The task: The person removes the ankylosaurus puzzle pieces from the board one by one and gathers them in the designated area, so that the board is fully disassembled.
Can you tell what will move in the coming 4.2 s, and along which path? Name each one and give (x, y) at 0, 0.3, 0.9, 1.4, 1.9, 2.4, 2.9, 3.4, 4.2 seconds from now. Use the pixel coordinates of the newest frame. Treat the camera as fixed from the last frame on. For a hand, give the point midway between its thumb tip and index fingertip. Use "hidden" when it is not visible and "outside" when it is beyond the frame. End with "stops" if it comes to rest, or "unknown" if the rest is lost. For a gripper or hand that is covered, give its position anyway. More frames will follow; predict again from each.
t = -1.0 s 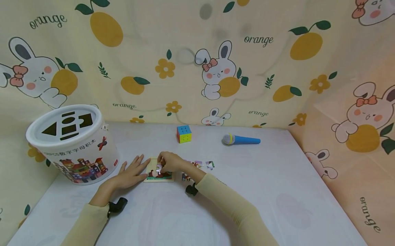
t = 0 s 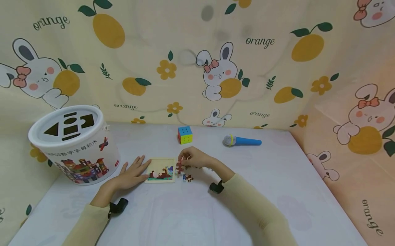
red-brown center puzzle piece: (180, 167) (197, 169) (200, 178) stops
right hand: (184, 163) (200, 165) (204, 172) (205, 173) (189, 167) (172, 168) stops

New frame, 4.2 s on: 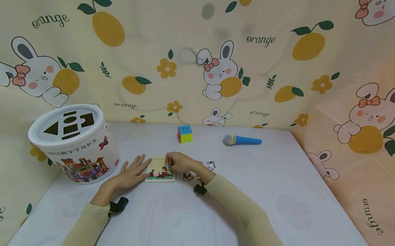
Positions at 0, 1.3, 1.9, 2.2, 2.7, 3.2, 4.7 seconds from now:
blue and brown edge puzzle piece: (168, 167) (208, 171) (211, 176) stops
right hand: (171, 167) (214, 170) (216, 174) (217, 173) (214, 170) (180, 164) (157, 175)

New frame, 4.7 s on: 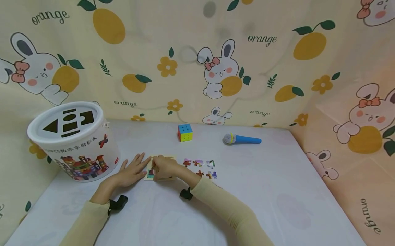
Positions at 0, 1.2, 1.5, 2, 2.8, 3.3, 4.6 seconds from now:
teal corner puzzle piece with brown patch: (151, 174) (153, 173) (156, 173) (175, 176) (187, 189) stops
right hand: (157, 173) (159, 171) (161, 172) (179, 175) (191, 187) (191, 187) (163, 174)

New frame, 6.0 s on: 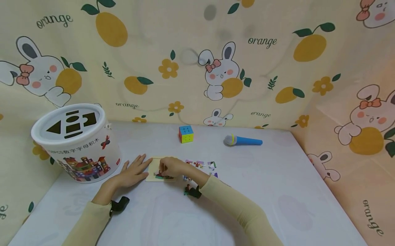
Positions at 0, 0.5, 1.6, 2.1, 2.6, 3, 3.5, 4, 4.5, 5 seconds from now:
brown and teal edge puzzle piece: (160, 175) (162, 172) (202, 187) (202, 191) stops
teal corner puzzle piece with brown tip: (169, 177) (169, 177) (169, 177) (169, 177) (169, 177) (169, 177) (169, 175) (169, 174) (169, 174) (177, 170)
right hand: (165, 173) (168, 170) (208, 184) (208, 189) (208, 186) (186, 176) (174, 175) (174, 175) (174, 174) (182, 166)

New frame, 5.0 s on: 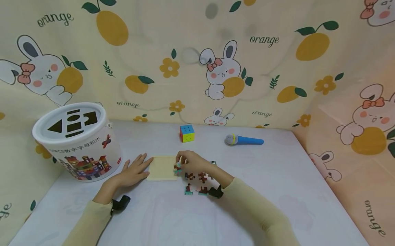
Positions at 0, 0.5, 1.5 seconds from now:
teal corner puzzle piece with brown tip: (178, 169) (211, 181) (217, 190)
right hand: (183, 165) (215, 176) (220, 185)

